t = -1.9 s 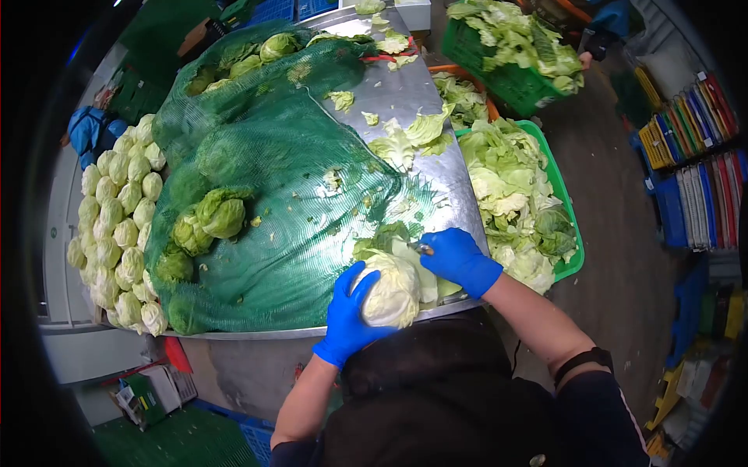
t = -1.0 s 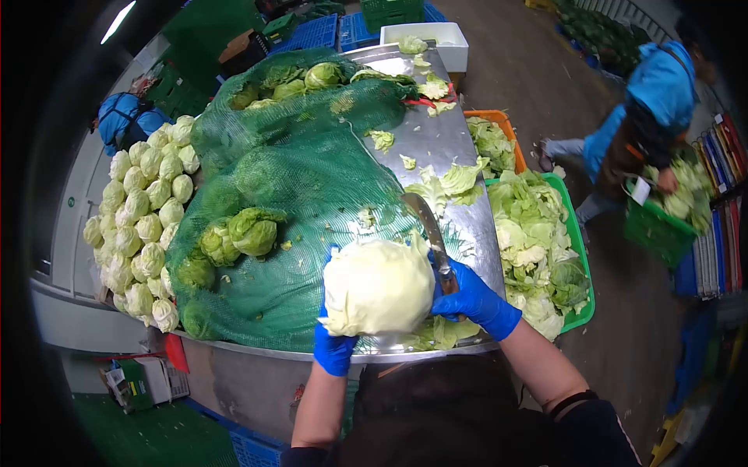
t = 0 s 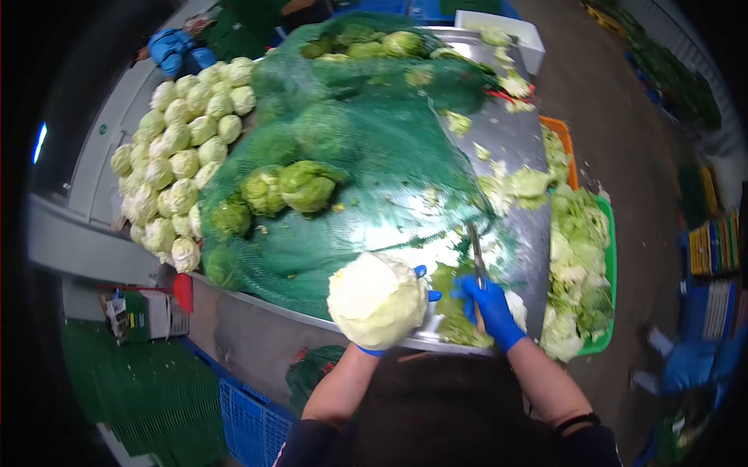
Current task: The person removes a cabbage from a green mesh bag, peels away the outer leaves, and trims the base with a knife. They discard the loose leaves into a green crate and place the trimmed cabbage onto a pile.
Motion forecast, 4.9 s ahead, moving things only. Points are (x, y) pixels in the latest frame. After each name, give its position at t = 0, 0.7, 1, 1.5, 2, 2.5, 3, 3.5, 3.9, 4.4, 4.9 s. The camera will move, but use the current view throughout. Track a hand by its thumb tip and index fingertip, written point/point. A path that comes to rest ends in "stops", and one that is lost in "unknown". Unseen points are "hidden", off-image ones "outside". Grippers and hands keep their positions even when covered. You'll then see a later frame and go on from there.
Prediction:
knife: (478, 263) (464, 253) (459, 248) (449, 242) (427, 242) (430, 273) (516, 272) (542, 285) (512, 314) hidden hidden
pale peeled cabbage: (376, 300) (180, 185) (143, 157) (144, 145) (144, 145) hidden hidden hidden hidden hidden hidden
green cabbage: (306, 186) (306, 186) (306, 186) (306, 186) (306, 186) (337, 225) (332, 217) (471, 280) (485, 291) (491, 295) (481, 287)
bunch of loose cabbage leaves: (456, 306) (456, 306) (456, 306) (456, 306) (456, 306) (456, 306) (514, 281) hidden hidden hidden hidden
left hand: (406, 292)/(408, 277) (161, 200)/(171, 178) (128, 183)/(142, 172) (150, 172)/(158, 175) (264, 182)/(268, 176) (330, 240)/(306, 208) (305, 217)/(319, 209) (479, 312)/(465, 246) (498, 319)/(488, 257) (498, 323)/(496, 265) (494, 293)/(464, 255)
right hand: (470, 281)/(464, 282) (481, 265)/(482, 262) (436, 247)/(440, 250) (437, 257)/(437, 256) (417, 265)/(419, 260) (418, 293)/(421, 284) (498, 288)/(494, 287) (537, 288)/(542, 281) (511, 321)/(516, 320) (506, 313)/(513, 303) (518, 309)/(532, 282)

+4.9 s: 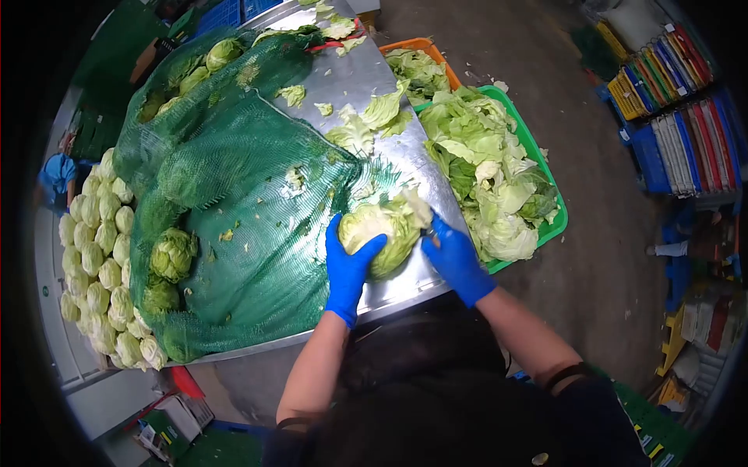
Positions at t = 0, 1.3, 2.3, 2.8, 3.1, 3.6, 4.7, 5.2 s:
knife: hidden hidden (384, 205) (381, 211) (379, 214) (376, 221) (388, 240) (377, 183)
left hand: (382, 240)/(338, 218) (384, 286)/(353, 223) (395, 282)/(353, 227) (394, 277)/(359, 220) (379, 278)/(355, 219) (405, 250)/(348, 206) (387, 256)/(334, 237) (394, 282)/(348, 242)
right hand: (423, 241)/(424, 207) (387, 245)/(389, 204) (377, 215)/(385, 197) (397, 199)/(407, 191) (400, 216)/(404, 193) (395, 235)/(398, 196) (410, 253)/(418, 236) (362, 200)/(377, 192)

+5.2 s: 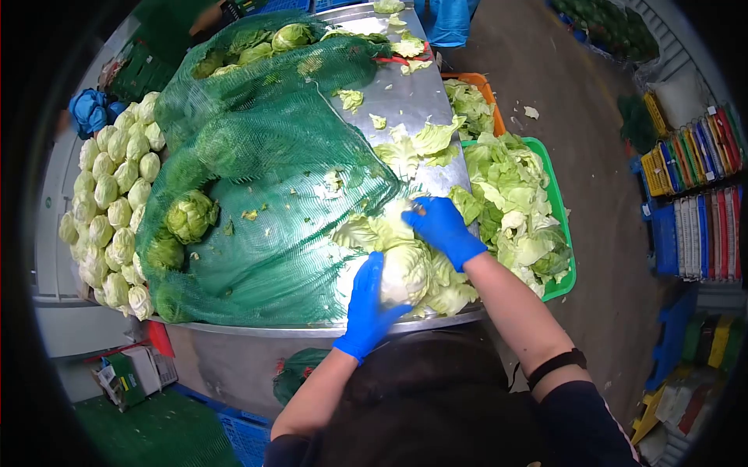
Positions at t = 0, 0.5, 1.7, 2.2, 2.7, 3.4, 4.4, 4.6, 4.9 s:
knife: (416, 209) (404, 238) (426, 253) (395, 229) hidden hidden hidden (411, 269) (434, 275)
green cabbage: (401, 272) (394, 276) (348, 266) (327, 269) (238, 295) (126, 209) hidden hidden hidden
bunch of loose cabbage leaves: (432, 251) (432, 251) (436, 225) (435, 220) (502, 195) hidden hidden hidden hidden
left hand: (408, 305)/(376, 257) (405, 290)/(371, 250) (327, 278)/(320, 251) (359, 284)/(359, 260) (226, 302)/(242, 280) (115, 226)/(123, 209) (189, 215)/(171, 214) (202, 214)/(176, 207) (199, 213)/(177, 206)
right hand: (399, 221)/(413, 217) (392, 250)/(404, 239) (413, 273)/(420, 248) (391, 249)/(388, 245) (502, 200)/(499, 207) (445, 207)/(446, 200) (385, 247)/(386, 240) (396, 271)/(399, 261) (418, 283)/(421, 272)

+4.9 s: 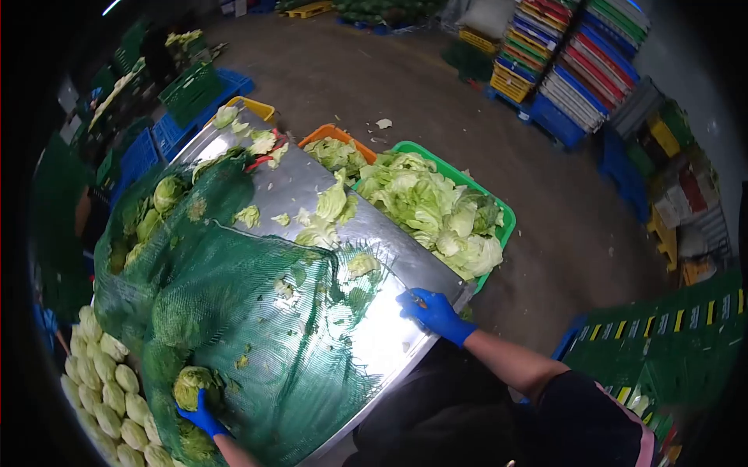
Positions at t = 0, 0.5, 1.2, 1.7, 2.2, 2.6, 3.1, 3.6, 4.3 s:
knife: (411, 294) (410, 291) (406, 288) (419, 290) (421, 235) (409, 249) (386, 274) (397, 260) (392, 266)
green cabbage: (195, 389) (316, 343) (383, 295) (388, 301) (376, 308) (385, 309) (381, 289) (385, 303) (381, 278)
bunch of loose cabbage leaves: hidden hidden hidden hidden (406, 259) (425, 213) stops
bunch of loose cabbage leaves: hidden hidden hidden hidden hidden hidden hidden (376, 260) (358, 219)
left hand: (199, 391)/(176, 397) (337, 363)/(282, 337) (404, 316)/(348, 282) (406, 327)/(352, 288) (382, 324)/(345, 310) (350, 307)/(343, 293) (412, 300)/(347, 286) (415, 319)/(354, 299) (416, 291)/(356, 277)
right hand: (405, 309)/(400, 300) (409, 305)/(405, 289) (418, 298)/(421, 290) (418, 299)/(402, 279) (431, 249)/(428, 238) (399, 280)/(386, 247) (404, 287)/(398, 254) (393, 261)/(401, 252) (407, 277)/(405, 260)

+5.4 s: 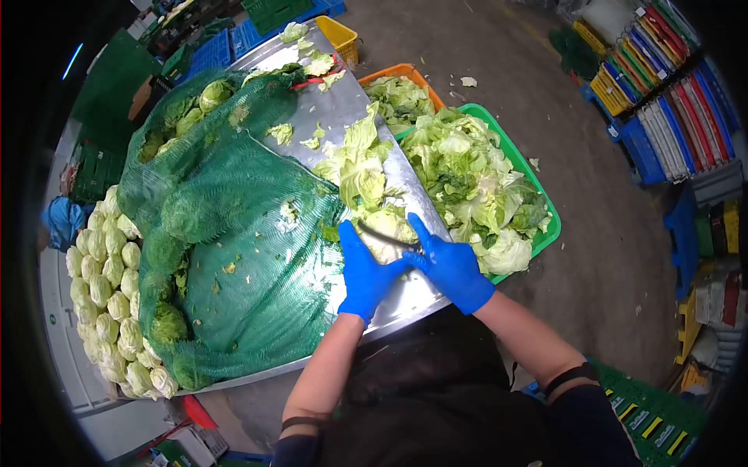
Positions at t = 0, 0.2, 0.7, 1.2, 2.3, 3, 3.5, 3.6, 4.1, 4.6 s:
knife: (392, 239) (390, 239) hidden hidden (366, 229) (385, 220) (398, 214) (364, 230) (378, 260) (430, 184)
green cabbage: (385, 237) (383, 231) (399, 242) (372, 263) (379, 265) (390, 261) (361, 281) (364, 275) (360, 294) (314, 298)
bunch of loose cabbage leaves: (360, 173) (360, 173) (360, 173) (360, 173) (360, 173) (360, 173) (360, 173) (360, 173) (360, 173) (401, 223)
left hand: (410, 261)/(354, 220) (411, 254)/(362, 217) (414, 271)/(362, 230) (376, 277)/(335, 254) (382, 290)/(360, 236) (405, 284)/(363, 240) (379, 298)/(337, 268) (382, 283)/(340, 260) (379, 319)/(338, 279) (290, 297)/(316, 275)
right hand: (407, 257)/(415, 219) (407, 252)/(409, 215) (415, 212)/(427, 215) (400, 254)/(425, 218) (385, 272)/(382, 217) (411, 226)/(419, 227) (405, 244)/(413, 213) (379, 254)/(378, 219) (364, 273)/(371, 243) (430, 205)/(435, 188)

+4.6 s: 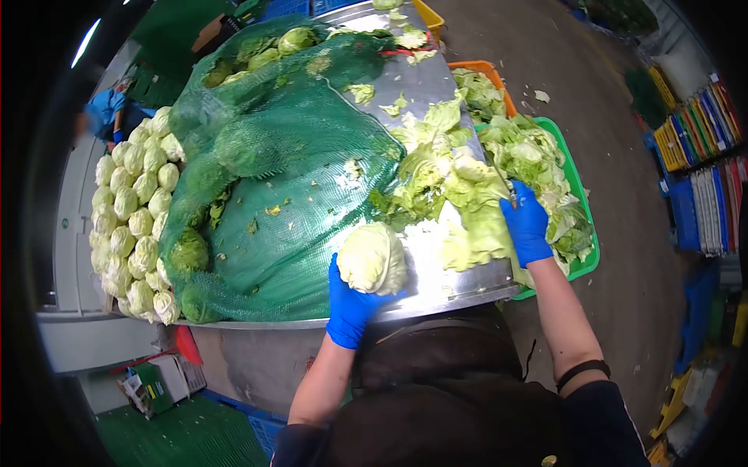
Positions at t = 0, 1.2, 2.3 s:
knife: (504, 181) (404, 180) (372, 263)
green cabbage: (372, 259) (337, 272) (155, 169)
bunch of loose cabbage leaves: (467, 210) (447, 172) (447, 172)
left hand: (340, 253)/(373, 237) (317, 264)/(339, 247) (174, 207)/(189, 193)
right hand: (498, 201)/(507, 186) (394, 198)/(392, 203) (365, 271)/(370, 257)

